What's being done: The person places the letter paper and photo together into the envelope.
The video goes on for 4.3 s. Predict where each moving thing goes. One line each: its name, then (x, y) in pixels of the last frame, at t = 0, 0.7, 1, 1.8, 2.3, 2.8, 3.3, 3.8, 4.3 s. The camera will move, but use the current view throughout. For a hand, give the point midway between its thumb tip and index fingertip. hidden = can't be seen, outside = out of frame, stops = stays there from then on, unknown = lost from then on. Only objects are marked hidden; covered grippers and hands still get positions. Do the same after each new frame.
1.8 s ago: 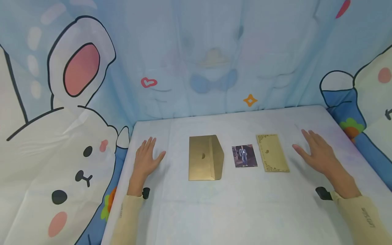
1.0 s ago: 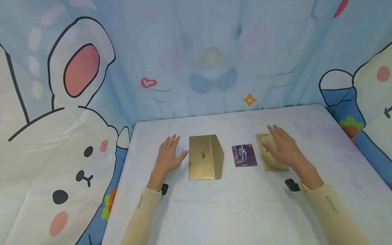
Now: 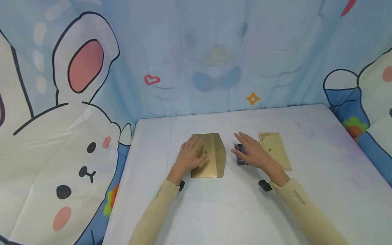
left hand: (215, 146) (223, 149) (226, 149) (226, 149) (224, 148) stops
right hand: (244, 142) (229, 150) (227, 152) stops

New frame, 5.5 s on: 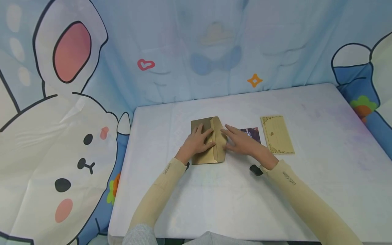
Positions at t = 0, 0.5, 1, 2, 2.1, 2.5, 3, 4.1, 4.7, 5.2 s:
small purple photo: (249, 138) (249, 138) (249, 138) (249, 138) (249, 138) (249, 138) (248, 139) (251, 140) (250, 134) (237, 134)
right hand: (233, 138) (233, 143) (232, 144) (232, 141) (234, 139) (246, 135) (255, 135) (263, 131) (267, 123) (254, 124)

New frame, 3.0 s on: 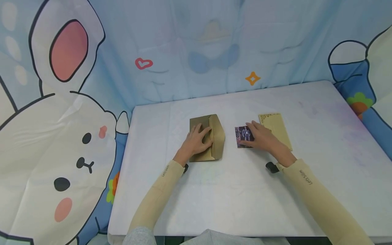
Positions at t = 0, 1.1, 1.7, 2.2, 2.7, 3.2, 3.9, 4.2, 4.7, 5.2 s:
small purple photo: (247, 137) (249, 138) (248, 131) (236, 132) (227, 135) (223, 137) (218, 137) (215, 137) stops
right hand: (254, 133) (262, 129) (265, 121) (252, 122) (242, 124) (239, 126) (233, 127) (231, 127) (227, 127) (225, 128)

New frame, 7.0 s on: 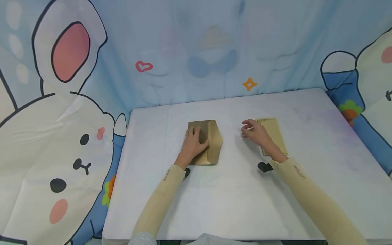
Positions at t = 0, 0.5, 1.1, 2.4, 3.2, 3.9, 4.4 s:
cream letter paper with ornate border: (271, 137) (271, 137) (271, 137) (271, 137) (264, 133) (242, 134) (230, 136)
right hand: (251, 126) (263, 125) (278, 128) (285, 128) (281, 124) (259, 125) (246, 128)

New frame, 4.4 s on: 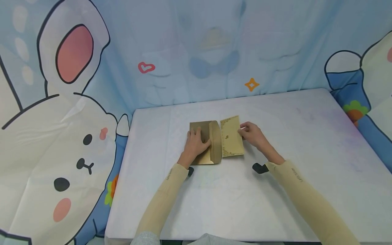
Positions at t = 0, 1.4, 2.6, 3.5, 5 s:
cream letter paper with ornate border: (232, 137) (220, 140) (219, 139) (219, 138) (212, 140)
right hand: (248, 128) (237, 133) (237, 134) (236, 133) (225, 136)

